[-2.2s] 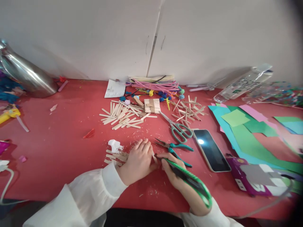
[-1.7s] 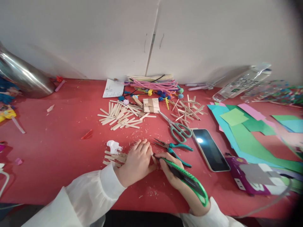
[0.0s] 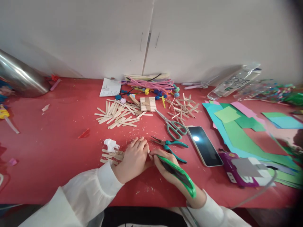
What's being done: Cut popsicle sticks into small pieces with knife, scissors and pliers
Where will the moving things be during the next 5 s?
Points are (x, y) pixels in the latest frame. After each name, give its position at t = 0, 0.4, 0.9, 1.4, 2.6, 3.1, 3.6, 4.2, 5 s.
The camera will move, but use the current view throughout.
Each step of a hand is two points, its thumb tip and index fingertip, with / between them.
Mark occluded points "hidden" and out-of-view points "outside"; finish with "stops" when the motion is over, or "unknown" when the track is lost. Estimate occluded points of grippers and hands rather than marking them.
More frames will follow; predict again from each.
green and black utility knife: (177, 173) (183, 176) (178, 174) (183, 174) (184, 176) (181, 175) (177, 174) (182, 177) (180, 176)
right hand: (155, 156)/(149, 159) (160, 157)/(154, 157) (158, 156)/(151, 158) (160, 156)/(154, 158) (161, 158)/(155, 159) (159, 157)/(154, 159) (155, 155)/(150, 159) (159, 159)/(154, 159) (159, 156)/(154, 159)

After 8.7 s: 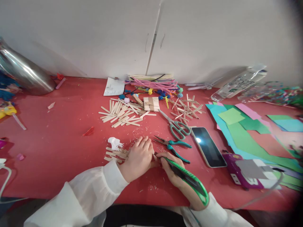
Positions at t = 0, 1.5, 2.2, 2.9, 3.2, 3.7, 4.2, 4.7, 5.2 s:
green and black utility knife: (187, 177) (188, 176) (195, 170) (196, 168) (191, 175) (186, 177) (182, 181) stops
left hand: (158, 160)/(153, 145) (153, 154)/(152, 145) (158, 163)/(153, 145) (150, 153)/(153, 150) (145, 183)/(156, 158) (146, 187)/(159, 160) (149, 186)/(159, 160) unknown
right hand: (163, 157)/(156, 158) (163, 156)/(159, 161) (169, 153)/(163, 153) (170, 152)/(167, 152) (167, 155)/(165, 154) (164, 157)/(161, 156) (160, 159)/(156, 157) stops

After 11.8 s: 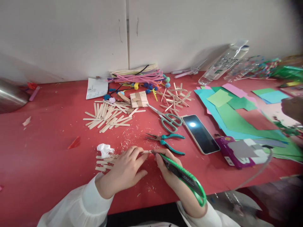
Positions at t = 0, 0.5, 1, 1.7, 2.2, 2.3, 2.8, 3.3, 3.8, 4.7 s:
green and black utility knife: (182, 174) (182, 172) (182, 170) (177, 164) (182, 174) (179, 175) (185, 174) (182, 164) (178, 155) (184, 145)
wooden popsicle stick: (146, 152) (147, 152) (148, 152) (148, 152) (148, 152) (149, 152) (149, 159) (154, 157) (144, 142) (142, 150)
left hand: (146, 170)/(149, 155) (147, 174)/(149, 157) (149, 175)/(150, 155) (149, 178)/(148, 157) (150, 180)/(149, 156) (151, 179)/(149, 157) (141, 154)/(142, 159) (143, 154)/(145, 155) (142, 131)/(137, 132) (143, 142)/(142, 140)

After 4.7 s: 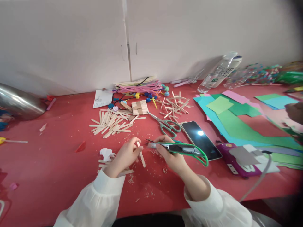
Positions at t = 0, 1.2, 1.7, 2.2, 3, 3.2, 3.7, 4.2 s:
green and black utility knife: (180, 149) (186, 188) (185, 188) (176, 197) (185, 176) (181, 192) (184, 174) (205, 189)
wooden popsicle stick: (141, 154) (150, 165) stops
left hand: (142, 146)/(141, 145) (150, 172)/(150, 155) (149, 170)/(150, 158) (153, 168)/(150, 158) (150, 171)/(151, 160) (151, 170)/(150, 160) (149, 169)/(150, 159) (146, 163)/(147, 161)
right hand: (156, 144)/(155, 144) (168, 176)/(164, 172) (168, 177)/(164, 173) (162, 180)/(156, 177) (167, 168)/(165, 168) (161, 178)/(160, 174) (164, 167)/(164, 167) (183, 176)/(182, 173)

